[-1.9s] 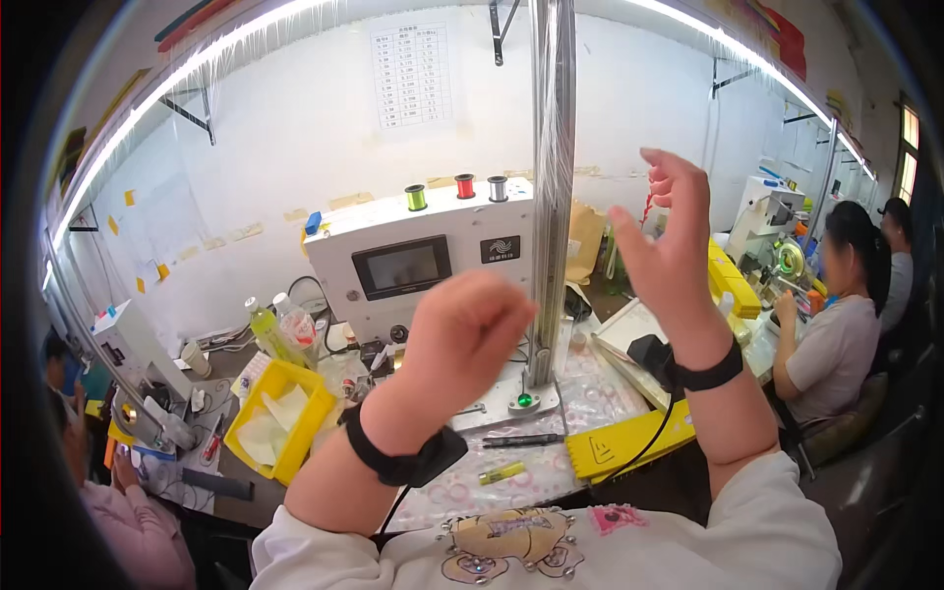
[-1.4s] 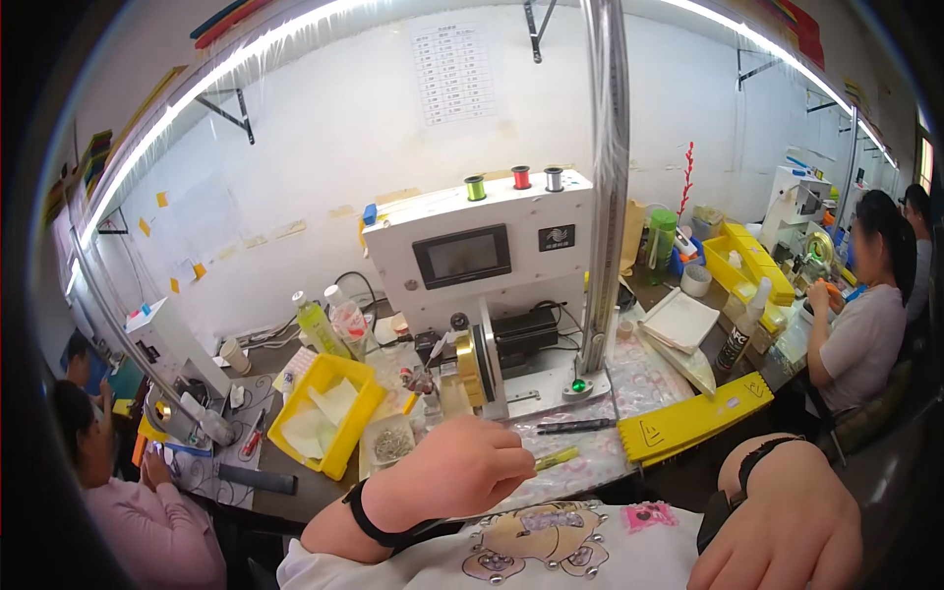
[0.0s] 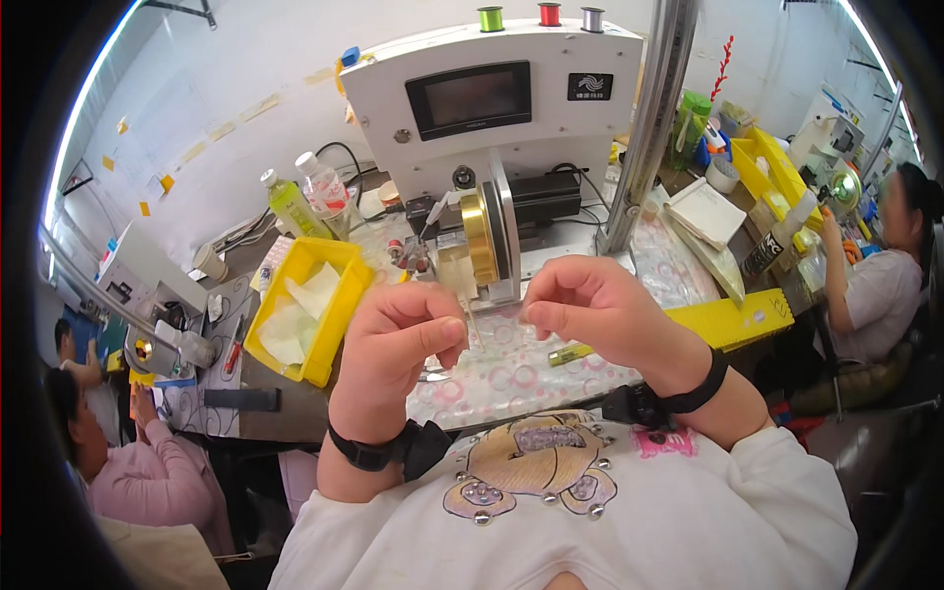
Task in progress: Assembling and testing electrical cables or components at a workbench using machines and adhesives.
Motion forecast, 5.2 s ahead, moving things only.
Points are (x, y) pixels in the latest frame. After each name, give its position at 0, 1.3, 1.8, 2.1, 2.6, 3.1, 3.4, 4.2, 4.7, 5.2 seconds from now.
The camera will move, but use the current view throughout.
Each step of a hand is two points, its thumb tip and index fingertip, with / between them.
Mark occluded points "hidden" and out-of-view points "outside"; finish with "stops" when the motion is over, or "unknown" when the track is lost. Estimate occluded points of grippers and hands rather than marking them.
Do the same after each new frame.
thin clear line with hook: (475, 327) (467, 264) (428, 250) (427, 252) hidden hidden hidden hidden (628, 218) hidden
left hand: (455, 324)/(452, 343) (457, 259)/(462, 267) (390, 257)/(389, 272) (387, 248)/(388, 264) (392, 252)/(400, 259) (365, 261)/(376, 260) (363, 258)/(377, 260) (363, 262)/(374, 259) (353, 260)/(367, 259) (344, 262)/(356, 273)
right hand: (530, 316)/(529, 315) (504, 240)/(499, 242) (522, 236)/(514, 237) (518, 229)/(511, 229) (516, 240)/(509, 240) (589, 237)/(592, 241) (644, 213)/(649, 218) (647, 206)/(649, 209) (636, 216)/(639, 220) (702, 275)/(706, 283)

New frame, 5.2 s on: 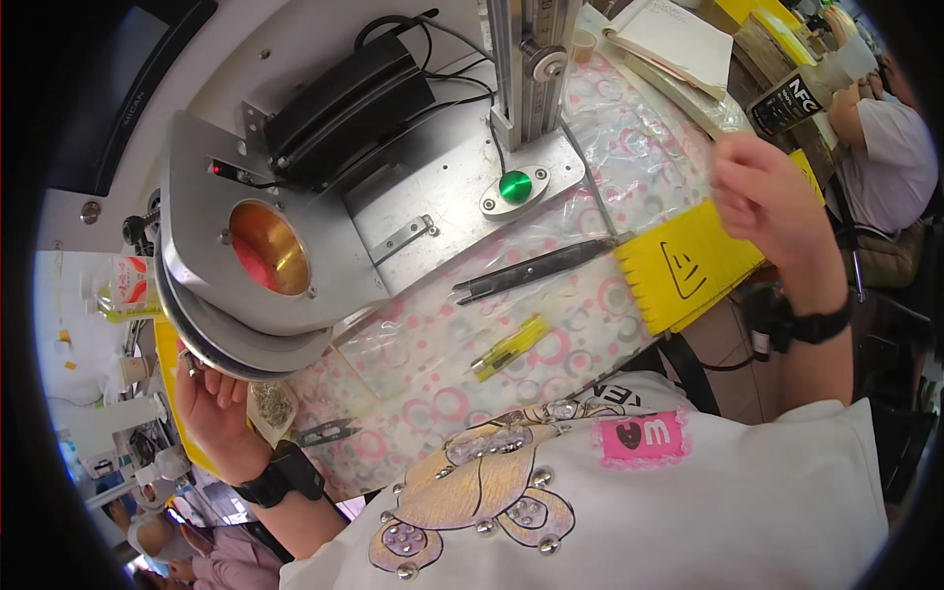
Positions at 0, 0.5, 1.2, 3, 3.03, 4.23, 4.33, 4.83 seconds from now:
wooden swab stick: (351, 369) (351, 369) (351, 369) hidden hidden (337, 315) (324, 323) (291, 345)
left hand: (181, 356)/(197, 362) (177, 328)/(171, 292) (206, 305)/(206, 296) (212, 304)/(233, 293) (213, 306)/(236, 296) (292, 423)/(283, 429) (290, 431)/(279, 437) (283, 433)/(277, 437)
right hand: (716, 165)/(725, 179) (845, 254)/(850, 208) (179, 241)/(172, 195) (263, 297)/(268, 319) (261, 295)/(266, 315) (399, 367)/(372, 350) (393, 377)/(366, 355) (398, 421)/(361, 400)

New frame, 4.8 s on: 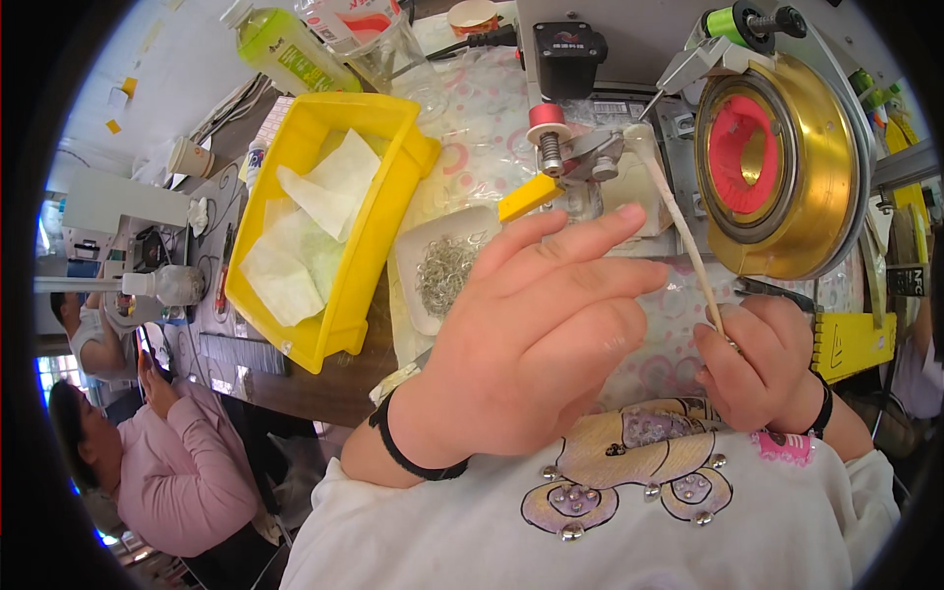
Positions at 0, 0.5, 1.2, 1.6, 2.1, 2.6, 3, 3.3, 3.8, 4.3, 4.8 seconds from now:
wooden swab stick: (684, 236) (689, 243) (653, 274) stops
left hand: (603, 328)/(616, 331) (601, 331)/(610, 334) (604, 323)/(624, 326) (607, 305)/(624, 305) (602, 295)/(615, 298) (593, 281)/(600, 283) (444, 92)/(454, 100) (450, 104)/(469, 112) (448, 106)/(467, 112) (448, 103)/(456, 115) (444, 106)/(459, 115)
right hand: (697, 365)/(704, 330) (700, 393)/(708, 361) (780, 328)/(783, 275) (792, 297)/(811, 234) (770, 367)/(792, 307) (747, 367)/(766, 313) (747, 366)/(767, 314) (747, 368)/(767, 315) (747, 371)/(771, 319) (744, 371)/(765, 322) (745, 371)/(763, 325)

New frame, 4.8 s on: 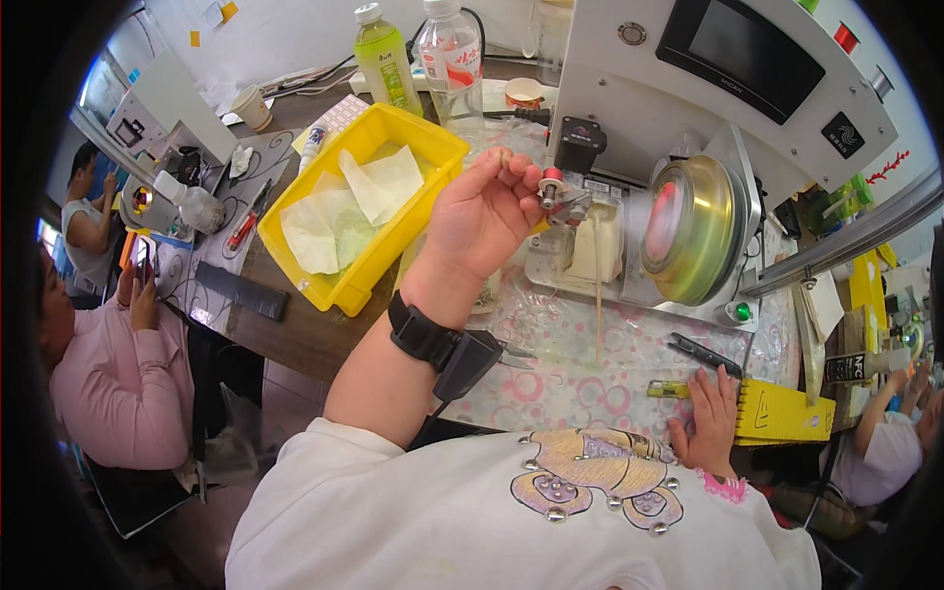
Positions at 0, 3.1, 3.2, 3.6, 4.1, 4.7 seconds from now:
left hand: (492, 153)/(500, 162) (491, 154)/(501, 161) (492, 153)/(500, 161) (484, 149)/(495, 161) (508, 156)/(507, 143) (530, 189)/(525, 187)

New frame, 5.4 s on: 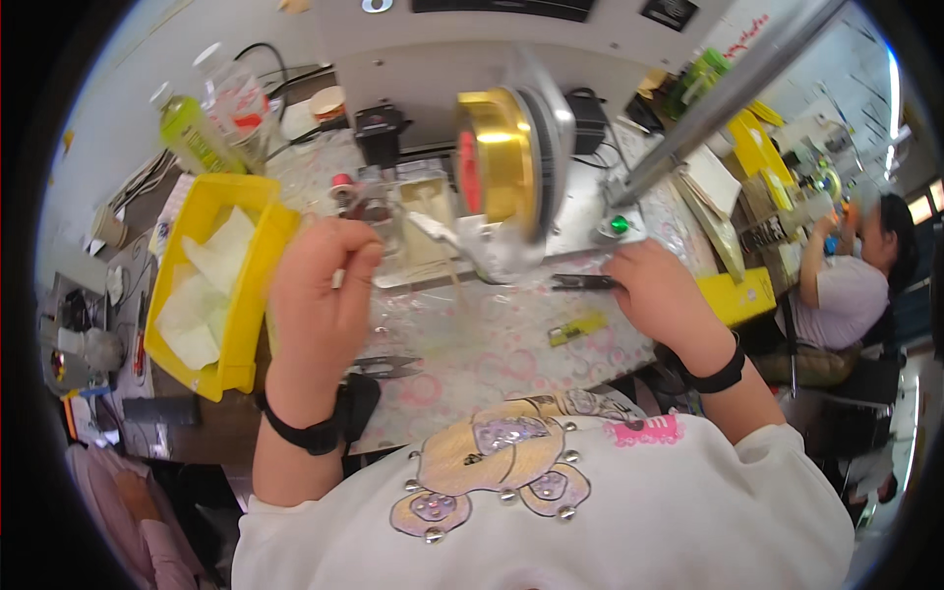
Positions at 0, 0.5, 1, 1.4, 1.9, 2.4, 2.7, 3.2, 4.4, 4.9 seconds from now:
black utility knife: (593, 282) (655, 272) (607, 208) (528, 121) (460, 121) (387, 117) (393, 108) (412, 97) (435, 87) (620, 316)
left hand: (373, 253)/(368, 248) (401, 281)/(404, 266) (417, 278)/(425, 255) (415, 279)/(422, 259) (417, 269)/(420, 251) (416, 268)/(420, 251) (412, 268)/(415, 248) (407, 259)/(411, 245) (407, 257)/(412, 248) (189, 221)/(196, 226)
right hand: (626, 283)/(619, 270) (657, 278)/(661, 264) unknown

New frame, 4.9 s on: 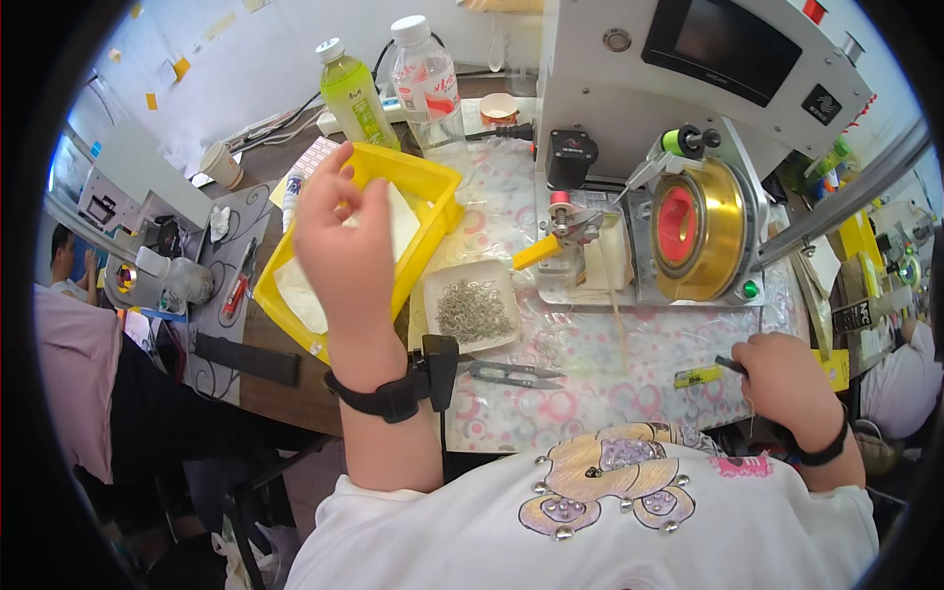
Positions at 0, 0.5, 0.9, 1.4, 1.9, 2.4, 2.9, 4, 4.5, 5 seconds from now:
black utility knife: (733, 366) (736, 342) stops
thin clear line with hook: hidden hidden (608, 221) (604, 221) (602, 218) (601, 215) (609, 221) hidden (616, 255) (605, 251)
left hand: (371, 183)/(377, 190) (514, 218)/(515, 152) (505, 231)/(502, 216) (557, 266)/(538, 231) (562, 271)/(542, 245) (558, 236)/(539, 192) (590, 220)/(590, 208) (575, 244)/(579, 241) (590, 254)/(591, 253) (583, 249)/(583, 251)
right hand: (749, 377)/(748, 364) (626, 357)/(609, 308) (617, 226)/(608, 225) (614, 217)/(609, 222) unknown

